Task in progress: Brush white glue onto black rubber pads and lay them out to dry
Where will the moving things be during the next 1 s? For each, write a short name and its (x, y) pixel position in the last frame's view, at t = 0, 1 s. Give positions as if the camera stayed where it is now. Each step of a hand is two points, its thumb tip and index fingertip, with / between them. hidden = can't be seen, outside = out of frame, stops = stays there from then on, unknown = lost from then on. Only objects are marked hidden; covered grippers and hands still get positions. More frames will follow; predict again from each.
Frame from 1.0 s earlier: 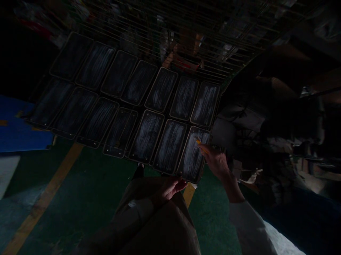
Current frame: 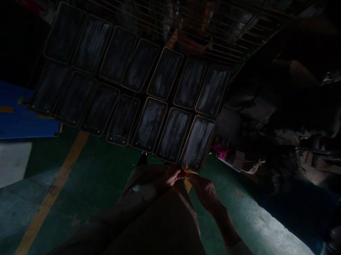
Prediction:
yellow-handled glue brush: (187, 171) (203, 140)
right hand: (193, 180)/(186, 175) (210, 146)/(205, 142)

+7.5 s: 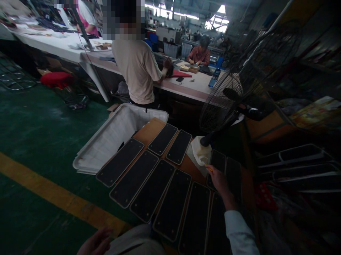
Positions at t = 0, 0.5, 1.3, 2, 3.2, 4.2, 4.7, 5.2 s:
yellow-handled glue brush: (209, 169) (215, 166) (216, 171) (221, 171) (191, 138) (188, 138) (188, 137) (181, 155)
right hand: (208, 170)/(205, 167) (219, 164)/(217, 165) (222, 171)/(220, 173) (225, 172)/(224, 173) (191, 137)/(191, 138) (189, 137)/(189, 138) (188, 137)/(188, 137) (181, 157)/(180, 157)

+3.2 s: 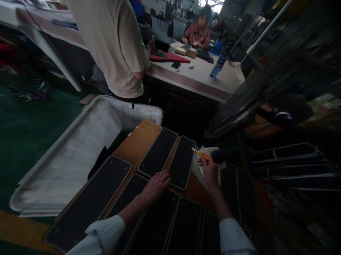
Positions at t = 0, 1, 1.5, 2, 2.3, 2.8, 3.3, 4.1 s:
yellow-handled glue brush: (201, 154) (196, 152) (195, 151) (188, 184) (191, 186) (194, 144) (187, 168) (189, 145)
right hand: (203, 156)/(201, 154) (197, 153)/(196, 151) (195, 152)/(194, 150) (190, 189)/(188, 185) (195, 191)/(192, 187) (196, 145)/(194, 143) (187, 172)/(186, 169) (189, 146)/(188, 144)

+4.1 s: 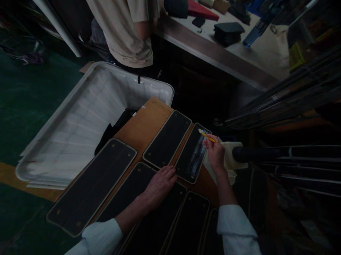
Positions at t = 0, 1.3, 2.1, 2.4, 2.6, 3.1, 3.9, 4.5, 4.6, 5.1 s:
yellow-handled glue brush: (208, 137) (191, 167) (217, 148) (212, 140) (208, 154) (202, 174) (190, 121) (167, 170) (173, 160) (179, 125)
left hand: (174, 182)/(178, 178) (173, 181)/(178, 177) (175, 181)/(180, 176) (175, 181)/(180, 176) (175, 181)/(179, 176) (174, 181)/(179, 176) (150, 163)/(155, 156) stops
right hand: (208, 139)/(206, 136) (193, 174)/(190, 169) (220, 150)/(216, 147) (213, 141)/(211, 139) (209, 156)/(206, 153) (204, 181)/(200, 176) (191, 122)/(189, 121) (170, 172)/(166, 169) (176, 162)/(173, 158) (179, 128)/(178, 126)

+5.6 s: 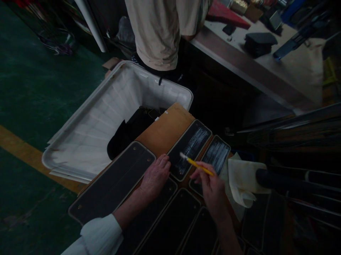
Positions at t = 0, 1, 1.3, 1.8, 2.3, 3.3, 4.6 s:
yellow-handled glue brush: (196, 164) (187, 162) (182, 178) (192, 177) (211, 153) (143, 181) (87, 224)
left hand: (168, 170)/(171, 165) (163, 168)/(168, 162) (163, 168)/(168, 162) (163, 168)/(168, 164) (164, 169)/(169, 164) (75, 226)/(75, 227) (77, 220)/(80, 217)
right hand: (200, 169)/(194, 164) (188, 173)/(183, 166) (188, 185)/(183, 178) (198, 180)/(193, 176) (216, 156)/(211, 152) (142, 194)/(142, 180) (84, 241)/(82, 224)

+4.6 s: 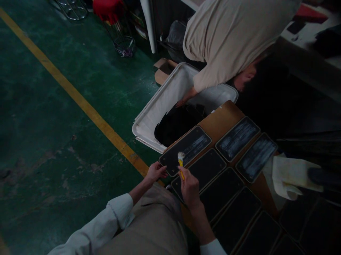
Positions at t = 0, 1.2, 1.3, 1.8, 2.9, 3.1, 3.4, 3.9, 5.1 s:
yellow-handled glue brush: (182, 166) (172, 169) (173, 171) (203, 143) (218, 178) (231, 176) (214, 188) (217, 194) (229, 171)
left hand: (169, 165)/(165, 166) (168, 166)/(166, 166) (168, 166)/(166, 166) (168, 166)/(165, 166) (170, 173)/(167, 174) (178, 190)/(174, 190) (181, 188)/(177, 191) (181, 188)/(177, 190) (181, 188)/(177, 187)
right hand: (182, 174)/(178, 166) (174, 176)/(169, 169) (175, 176)/(171, 171) (205, 147)/(203, 144) (221, 188)/(219, 181) (231, 185)/(229, 178) (213, 197)/(211, 189) (218, 205)/(214, 196) (228, 179)/(226, 172)

